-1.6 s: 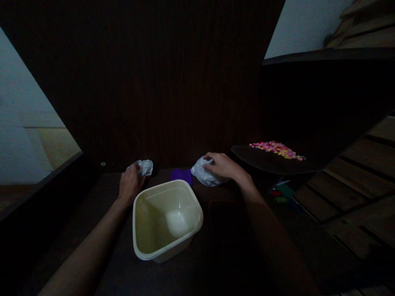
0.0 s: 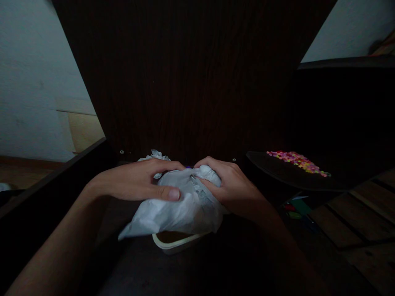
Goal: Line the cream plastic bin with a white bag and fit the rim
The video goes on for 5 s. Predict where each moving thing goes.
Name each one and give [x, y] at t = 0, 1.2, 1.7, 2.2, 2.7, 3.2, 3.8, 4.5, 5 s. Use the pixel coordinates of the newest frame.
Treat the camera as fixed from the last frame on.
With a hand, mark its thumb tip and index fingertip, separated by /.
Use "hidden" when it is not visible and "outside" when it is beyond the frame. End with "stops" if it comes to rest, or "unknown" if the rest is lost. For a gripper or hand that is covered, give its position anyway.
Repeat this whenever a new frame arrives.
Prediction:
white plastic bag: [179, 206] [189, 206] [189, 211] [187, 214] [185, 215] [184, 213] [186, 217] [186, 204] [186, 170]
left hand: [184, 191]/[190, 182] [184, 205]/[189, 187] [197, 196]/[191, 194] [183, 194]/[179, 200] [198, 195]/[202, 190] [183, 185]/[182, 190] [197, 198]/[199, 207] [183, 173]/[181, 179] [175, 130]/[172, 137]
right hand: [198, 179]/[194, 175] [207, 181]/[200, 169] [206, 195]/[200, 186] [215, 199]/[205, 201] [212, 195]/[202, 198] [216, 201]/[207, 201] [212, 195]/[201, 203] [223, 222]/[221, 223] [183, 206]/[197, 193]

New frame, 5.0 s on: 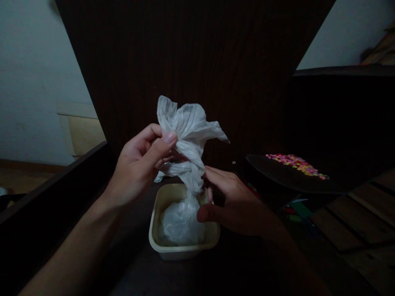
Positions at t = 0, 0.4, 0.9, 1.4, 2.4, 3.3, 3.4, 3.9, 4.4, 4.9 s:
white plastic bag: [188, 174] [202, 192] [190, 193] [193, 193] [187, 182] [178, 188] [179, 187] [182, 166] [184, 180] [184, 180]
left hand: [178, 136]/[175, 142] [191, 173]/[187, 173] [200, 181]/[193, 176] [193, 187]/[183, 180] [195, 153]/[166, 105] [171, 167]/[171, 154] [170, 155]/[164, 133] [173, 113]/[134, 73] [191, 153]/[179, 136] [158, 141]/[156, 136]
right hand: [185, 210]/[198, 197] [215, 160]/[210, 147] [203, 167]/[201, 169] [210, 173]/[205, 175] [215, 150]/[192, 163] [191, 183]/[184, 147] [190, 185]/[184, 146] [196, 151]/[201, 122] [182, 164]/[201, 124] [205, 147]/[212, 133]

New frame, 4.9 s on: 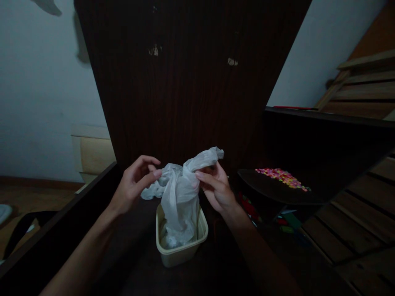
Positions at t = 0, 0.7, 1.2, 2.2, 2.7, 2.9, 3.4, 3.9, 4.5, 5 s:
white plastic bag: [182, 198] [170, 193] [182, 200] [179, 209] [198, 240] [191, 254] [179, 249] [169, 240] [172, 235] [174, 253]
left hand: [164, 172]/[162, 165] [138, 174]/[134, 176] [190, 206]/[206, 201] [169, 207]/[172, 205] [163, 179]/[163, 188] [151, 203]/[148, 217] [150, 204]/[151, 204] [152, 193]/[159, 188] [155, 208]/[157, 189] [147, 237]/[153, 226]
right hand: [196, 175]/[202, 162] [204, 166]/[213, 158] [199, 171]/[193, 163] [210, 180]/[208, 184] outside/[197, 290] outside [193, 241]/[189, 244] [197, 229]/[207, 233] [206, 190]/[208, 194] [203, 197]/[210, 207]

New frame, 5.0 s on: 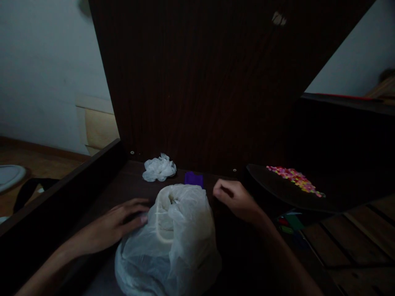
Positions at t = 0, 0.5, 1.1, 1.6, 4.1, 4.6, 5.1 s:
left hand: [146, 219]/[152, 208] [161, 201]/[168, 192] [179, 207]/[181, 208] [182, 229]/[182, 216] unknown
right hand: [210, 189]/[215, 199] [208, 231]/[208, 237] [210, 194]/[209, 190] [209, 185]/[208, 184] [198, 250]/[207, 257] [197, 251]/[207, 256] [212, 247]/[215, 245]

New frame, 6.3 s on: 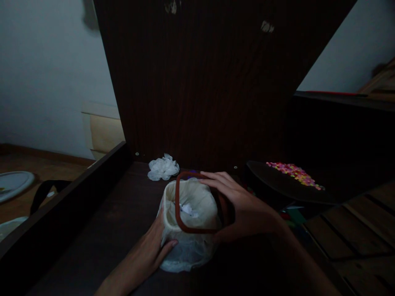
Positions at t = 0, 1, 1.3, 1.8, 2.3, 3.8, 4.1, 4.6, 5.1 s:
cream plastic bin: [188, 217] [187, 217] [188, 217] [189, 217] [193, 212] [208, 213] [208, 213] [215, 215] [213, 212]
white plastic bag: [187, 224] [185, 224] [186, 223] [187, 227] [191, 222] [203, 227] [204, 227] [211, 228] [210, 215]
brown square bin rim: [202, 202] [189, 203] [189, 205] [190, 204] [194, 200] [211, 201] [211, 200] [218, 201] [215, 201]
left hand: [173, 242]/[168, 207] [177, 221]/[176, 189] [178, 221]/[176, 189] [175, 218]/[176, 190] [173, 195]/[177, 179] [194, 176]/[200, 180] [195, 174]/[195, 176] [199, 178]/[199, 179] [180, 214]/[184, 216]
right hand: [214, 242]/[198, 183] [203, 231]/[190, 177] [203, 233]/[193, 179] [219, 221]/[204, 180] [223, 217]/[218, 212] [195, 214]/[198, 207] [213, 187]/[203, 177] [223, 242]/[212, 198] [236, 219]/[236, 220]

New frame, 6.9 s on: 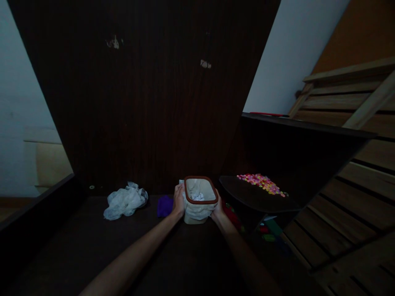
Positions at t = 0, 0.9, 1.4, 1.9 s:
left hand: [184, 183]/[183, 181] [184, 179]/[181, 176] [172, 210]/[173, 205] [166, 212]/[171, 205]

